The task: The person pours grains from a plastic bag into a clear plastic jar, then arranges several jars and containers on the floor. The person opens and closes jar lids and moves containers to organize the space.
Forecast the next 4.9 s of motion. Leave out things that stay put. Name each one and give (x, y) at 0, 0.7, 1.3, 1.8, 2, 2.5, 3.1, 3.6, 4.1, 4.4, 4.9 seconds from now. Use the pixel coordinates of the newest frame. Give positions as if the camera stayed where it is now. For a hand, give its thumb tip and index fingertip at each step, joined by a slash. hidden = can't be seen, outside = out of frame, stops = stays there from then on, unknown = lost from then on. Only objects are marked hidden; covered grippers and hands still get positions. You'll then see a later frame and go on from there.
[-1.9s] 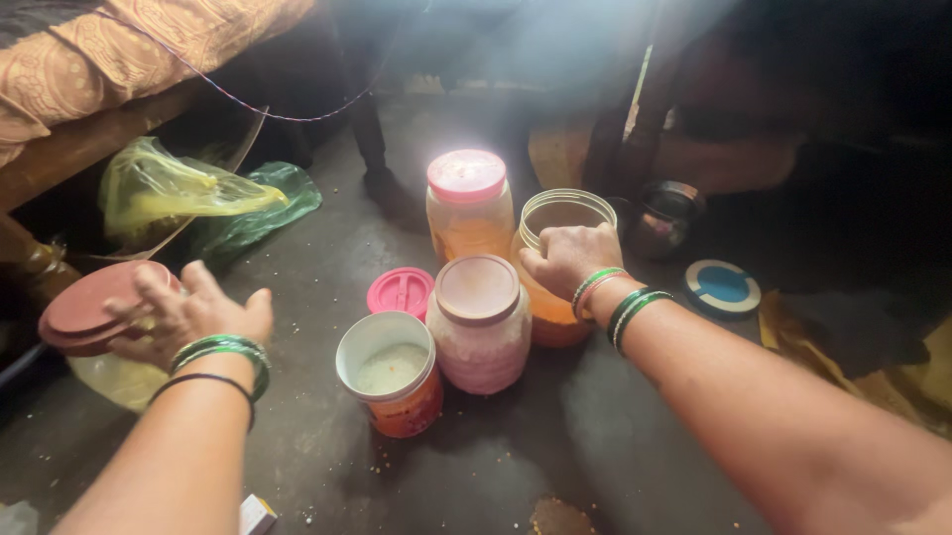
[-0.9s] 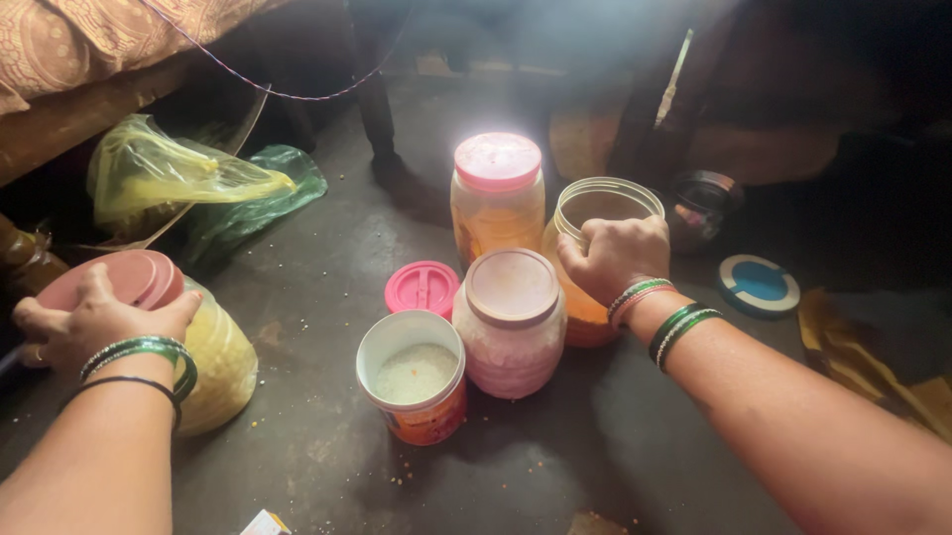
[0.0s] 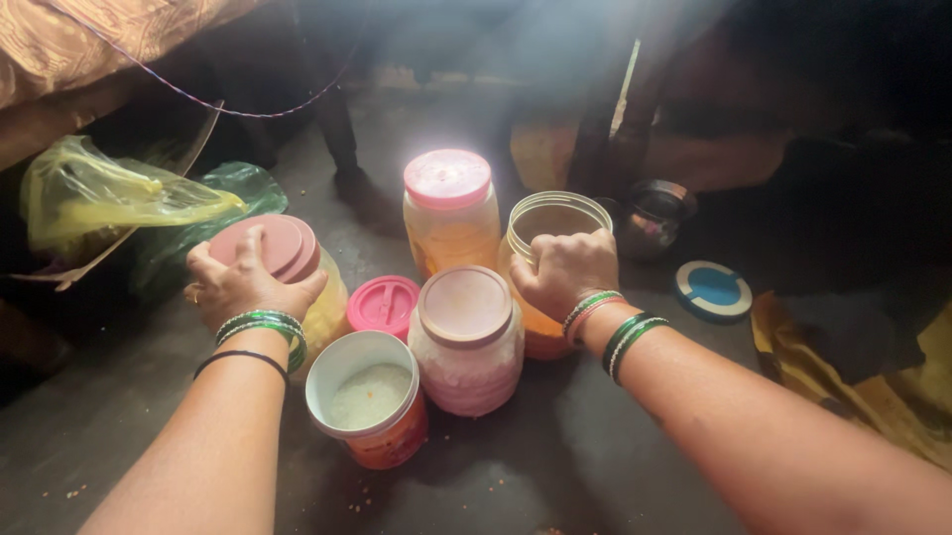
jar with brownish-pink lid: (286, 290) (254, 295) stops
jar with dark lid: hidden hidden outside outside outside outside outside outside (147, 462) (193, 445) (196, 434)
left hand: (322, 278)/(259, 235) (278, 291)/(171, 235) (113, 355)/outside outside outside outside outside (121, 422)/(28, 371) (241, 407)/(193, 338) (273, 411)/(181, 325) (275, 416)/(161, 361)
right hand: (514, 257)/(539, 271) (510, 259)/(534, 271) (515, 236)/(541, 263) (367, 190)/(379, 185) (172, 295)/(191, 291) (55, 450)/(89, 436) (52, 489)/(86, 475) (83, 446)/(115, 431) (185, 402)/(204, 336) (207, 406)/(224, 328) (193, 436)/(173, 337)

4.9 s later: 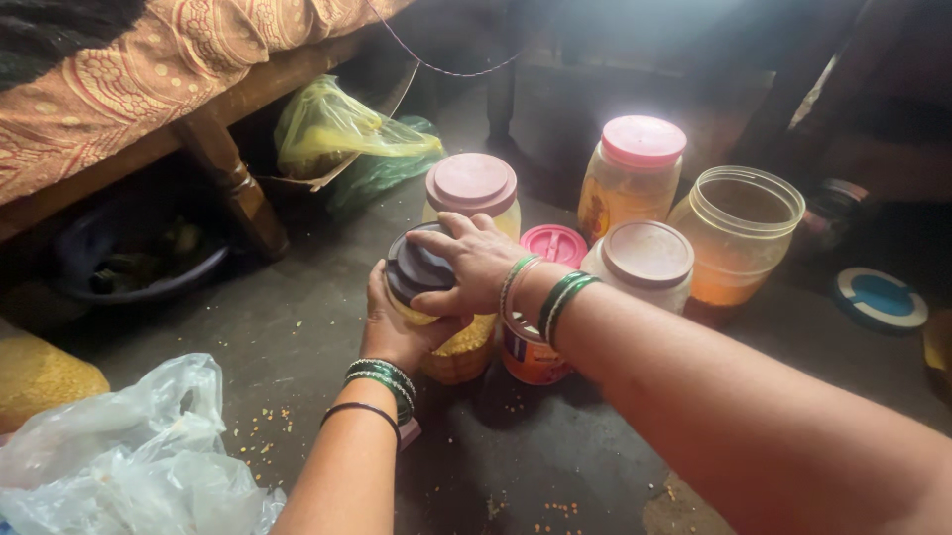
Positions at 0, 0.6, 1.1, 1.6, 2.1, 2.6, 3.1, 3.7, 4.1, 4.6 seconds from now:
clear lentil jar (orange-lidded): (40, 377) (40, 377) (40, 377) (40, 377) (40, 377) (40, 377) (40, 377) outside outside outside
left hand: (468, 317)/(384, 257) (472, 325)/(391, 265) (474, 327)/(386, 264) (474, 327)/(391, 260) (463, 335)/(392, 260) (422, 321)/(382, 266) (233, 291)/(192, 273) (5, 337)/outside (21, 339)/outside outside
right hand: (424, 312)/(410, 234) (414, 310)/(399, 239) (393, 300)/(416, 237) (385, 291)/(420, 234) (386, 293)/(419, 235) (400, 302)/(418, 233) (281, 291)/(310, 261) (129, 354)/(163, 322) (112, 378)/(151, 356) (128, 388)/(161, 372)

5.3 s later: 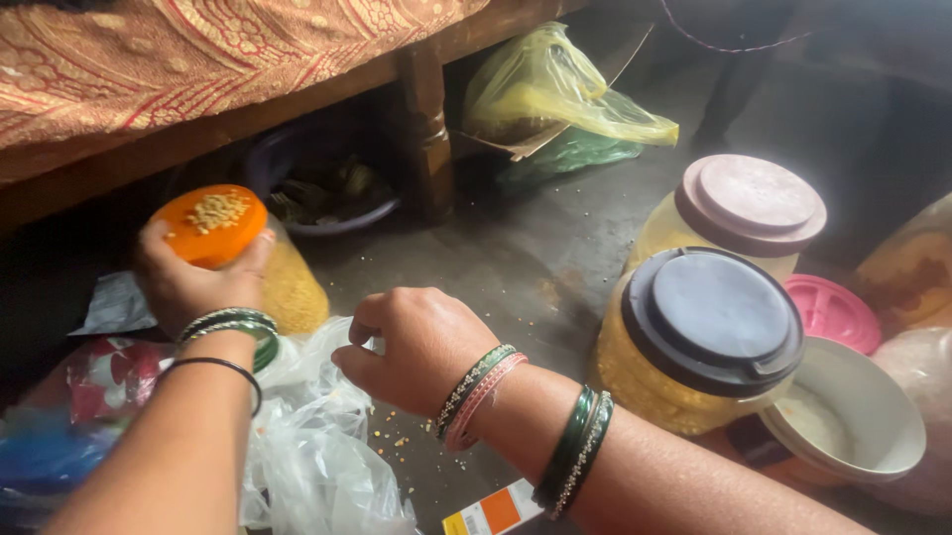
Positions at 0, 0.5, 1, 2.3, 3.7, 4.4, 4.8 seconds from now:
clear lentil jar (orange-lidded): (260, 275) (400, 294) (565, 432) hidden hidden outside outside
orange jar lid: (208, 224) (381, 246) (564, 347) hidden hidden outside outside
left hand: (266, 238)/(162, 220) (400, 257)/(304, 225) (483, 313)/(399, 266) outside outside outside outside
right hand: (340, 361)/(364, 346) (409, 354)/(423, 338) (554, 355)/(554, 333) outside outside outside outside

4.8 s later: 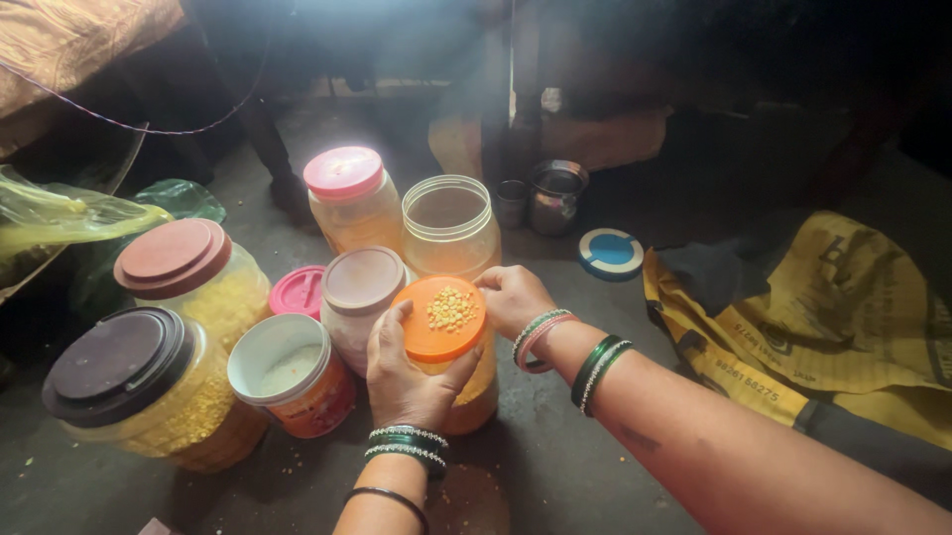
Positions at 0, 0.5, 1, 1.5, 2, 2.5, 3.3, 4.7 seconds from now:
right hand: (471, 291)/(475, 291) (439, 288)/(453, 241) (426, 318)/(438, 267) (397, 338)/(424, 250) (390, 343)/(427, 269) (392, 344)/(449, 297) (406, 349)/(453, 308) (424, 359)/(440, 304)

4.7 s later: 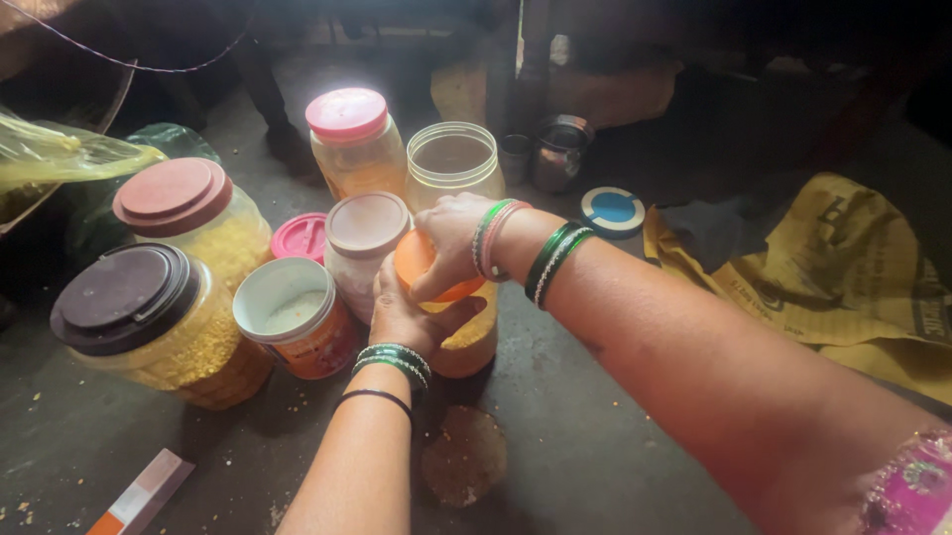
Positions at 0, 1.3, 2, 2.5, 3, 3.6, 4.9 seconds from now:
left hand: (480, 307)/(400, 247) (481, 313)/(401, 245) (481, 316)/(407, 247) (479, 313)/(408, 250) (482, 313)/(407, 247) (394, 288)/(400, 258) (399, 248)/(392, 251)
right hand: (422, 301)/(439, 250) (458, 306)/(395, 247) (442, 305)/(406, 237) (443, 310)/(407, 215) (469, 311)/(391, 242) (457, 222)/(461, 212) (469, 229)/(477, 235)

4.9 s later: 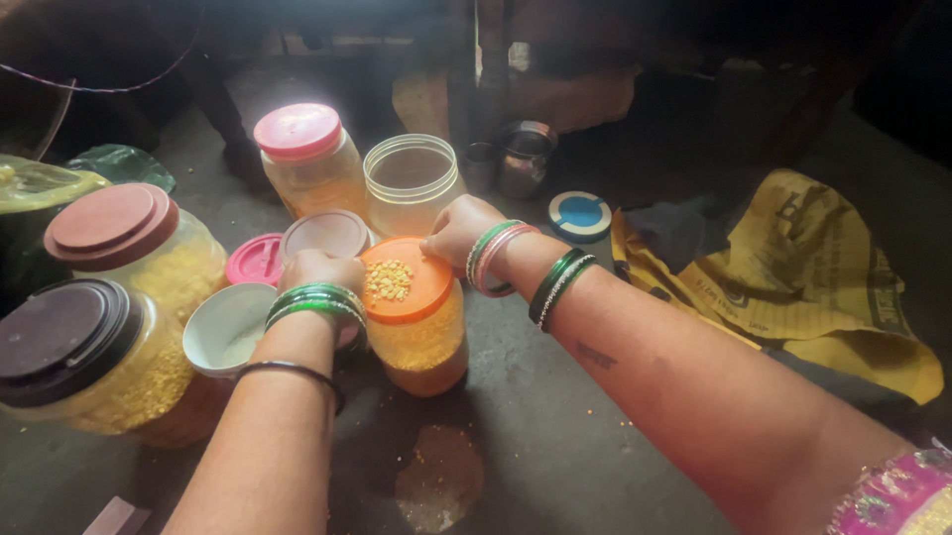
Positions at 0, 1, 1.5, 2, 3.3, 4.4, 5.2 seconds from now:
orange jar lid: (403, 279) (391, 244) (395, 237) (398, 229) (399, 225) (401, 275) (405, 279)
left hand: (352, 269)/(346, 272) (340, 242)/(344, 256) (346, 232)/(354, 251) (353, 234)/(349, 239) (359, 236)/(348, 230) (357, 272)/(353, 260) (352, 275)/(372, 269)
right hand: (423, 245)/(432, 251) (416, 203)/(411, 199) (422, 203)/(413, 197) (428, 206)/(417, 180) (425, 205)/(408, 179) (424, 233)/(413, 229) (406, 268)/(384, 221)

